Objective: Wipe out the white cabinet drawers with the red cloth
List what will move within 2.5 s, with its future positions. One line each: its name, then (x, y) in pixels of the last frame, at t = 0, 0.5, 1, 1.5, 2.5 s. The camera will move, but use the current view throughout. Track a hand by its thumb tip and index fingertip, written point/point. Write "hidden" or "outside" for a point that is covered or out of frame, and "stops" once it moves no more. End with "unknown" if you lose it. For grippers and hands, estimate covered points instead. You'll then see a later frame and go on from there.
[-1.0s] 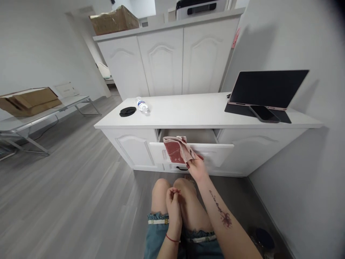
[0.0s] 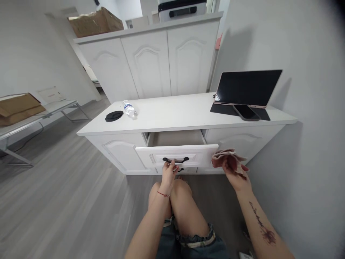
red patterned cloth: (227, 159) (231, 196) (224, 191) (218, 201) (185, 219)
white drawer with black handle: (177, 155) (177, 146) (176, 138) (175, 141) (175, 141)
left hand: (175, 159)/(172, 163) (175, 151)/(172, 155) (175, 141)/(171, 144) (184, 163)/(188, 167) (176, 236)/(169, 202)
right hand: (233, 160)/(235, 156) (233, 191)/(224, 187) (225, 192)/(223, 187) (230, 209)/(224, 206) (199, 217)/(191, 211)

